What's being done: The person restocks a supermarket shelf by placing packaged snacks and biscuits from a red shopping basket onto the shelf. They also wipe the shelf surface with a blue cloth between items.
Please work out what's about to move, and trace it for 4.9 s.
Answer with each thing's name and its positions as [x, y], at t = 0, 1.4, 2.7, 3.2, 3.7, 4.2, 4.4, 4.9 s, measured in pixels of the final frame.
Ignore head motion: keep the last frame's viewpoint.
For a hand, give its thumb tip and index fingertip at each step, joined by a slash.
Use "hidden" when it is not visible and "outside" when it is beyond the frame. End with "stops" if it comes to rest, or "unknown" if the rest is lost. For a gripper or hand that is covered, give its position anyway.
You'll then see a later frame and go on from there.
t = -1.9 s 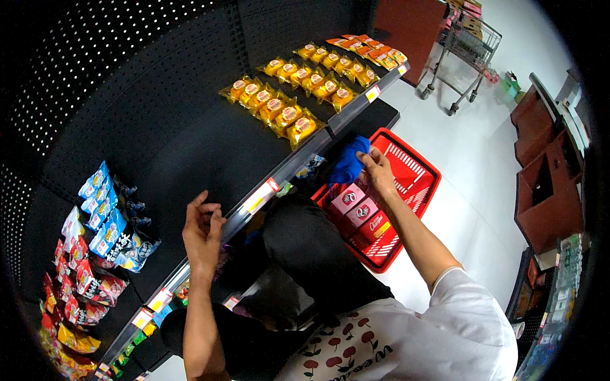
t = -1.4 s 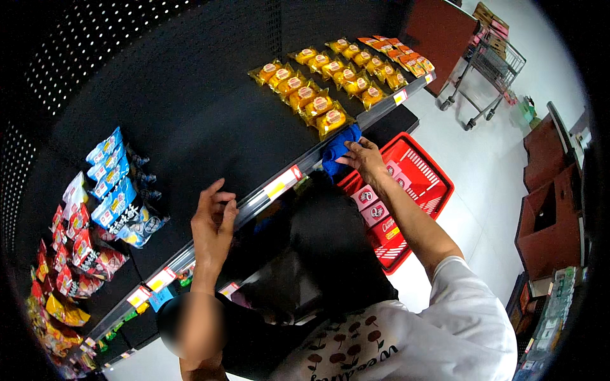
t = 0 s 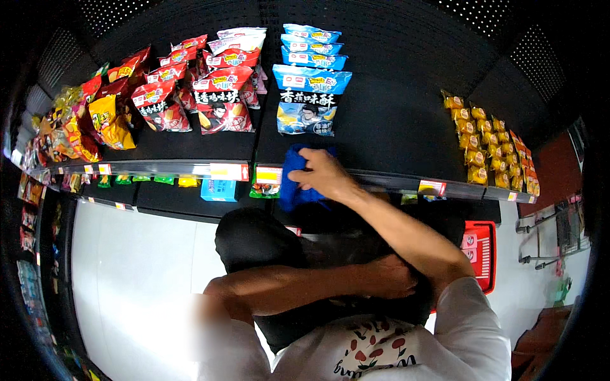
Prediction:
blue cloth: [297, 181] [375, 145] [416, 94] [416, 120] [382, 106] [430, 140] [420, 151] [402, 120]
left hand: [409, 290]/[409, 280] [410, 283]/[402, 273] [407, 273]/[400, 266] [402, 282]/[396, 273] [397, 279]/[392, 270] [396, 279]/[391, 273] [396, 280]/[391, 274] [395, 269]/[391, 262]
right hand: [291, 176]/[295, 169] [370, 169]/[362, 147] [410, 106]/[411, 96] [407, 137]/[405, 119] [377, 127]/[371, 109] [423, 155]/[421, 136] [412, 171]/[406, 149] [394, 137]/[387, 120]

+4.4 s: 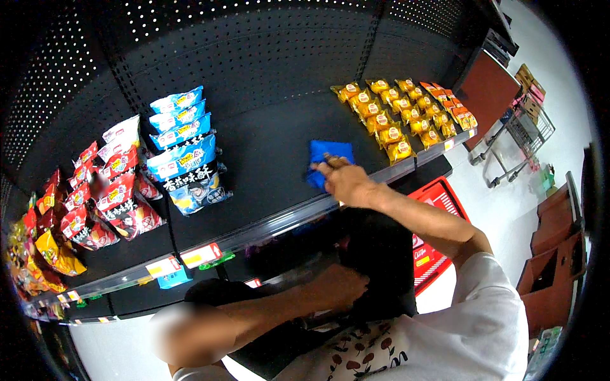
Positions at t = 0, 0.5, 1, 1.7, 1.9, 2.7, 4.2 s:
blue cloth: [329, 161] [298, 140] [354, 163] [315, 20] outside [277, 18] [240, 111]
left hand: [361, 292]/[354, 288] [356, 282]/[349, 277] [351, 268]/[342, 265] [339, 258]/[334, 256] [350, 271]/[344, 266] [350, 279]/[342, 273] [348, 283]/[347, 278]
right hand: [328, 185]/[314, 166] [297, 161]/[284, 147] [371, 152]/[364, 148] [314, 14]/[316, 5] outside [282, 11]/[289, 0] [227, 122]/[224, 111]

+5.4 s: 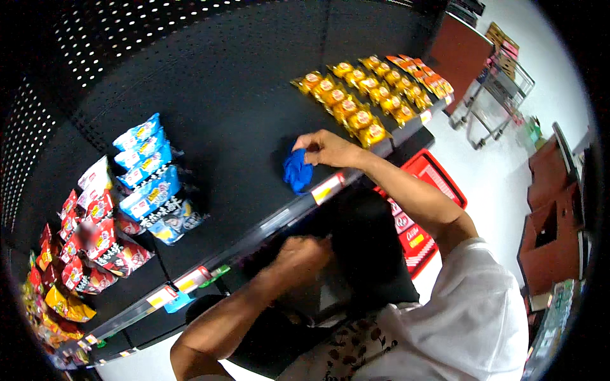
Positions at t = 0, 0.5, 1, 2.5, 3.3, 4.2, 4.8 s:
blue cloth: [298, 170] [457, 189] [449, 217] [445, 236] stops
red Chocopai box: [413, 237] [413, 237] [413, 237] [428, 234] [343, 124] [225, 111] [212, 106]
left hand: [319, 259]/[317, 255] [317, 246]/[309, 245] [311, 242]/[307, 245] [313, 234]/[310, 237] [321, 179]/[289, 129] [225, 135]/[202, 125] [215, 130]/[193, 122]
right hand: [305, 159]/[298, 154] [471, 178]/[473, 179] [470, 213]/[464, 217] [438, 240]/[436, 215] [354, 115]/[342, 61] [243, 127]/[247, 112] [232, 122]/[240, 103]

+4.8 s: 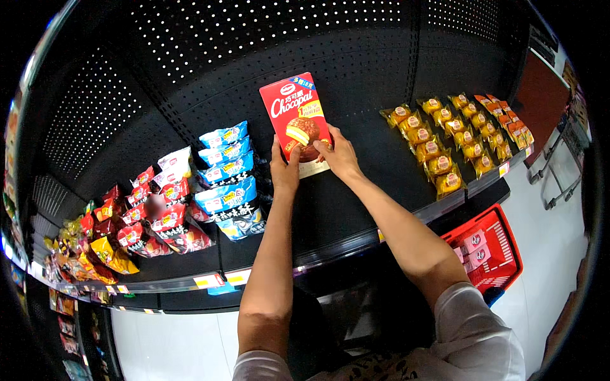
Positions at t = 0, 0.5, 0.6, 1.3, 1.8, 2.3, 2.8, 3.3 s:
pink Q snack box: [454, 280] [454, 280] [454, 280] [454, 280] [454, 280] [448, 287] [489, 292] [400, 196]
left hand: [296, 147]/[277, 135] [296, 147]/[275, 135] [295, 148]/[273, 136] [305, 173]/[299, 158] [318, 182]/[318, 172] [325, 187]/[325, 177] [344, 202]/[345, 189] [358, 220]/[336, 174]
right hand: [314, 143]/[324, 126] [315, 142]/[325, 125] [314, 143]/[324, 126] [382, 209]/[379, 193] [454, 288]/[459, 267] [452, 286]/[454, 275] [504, 284]/[514, 261] [415, 179]/[421, 132]

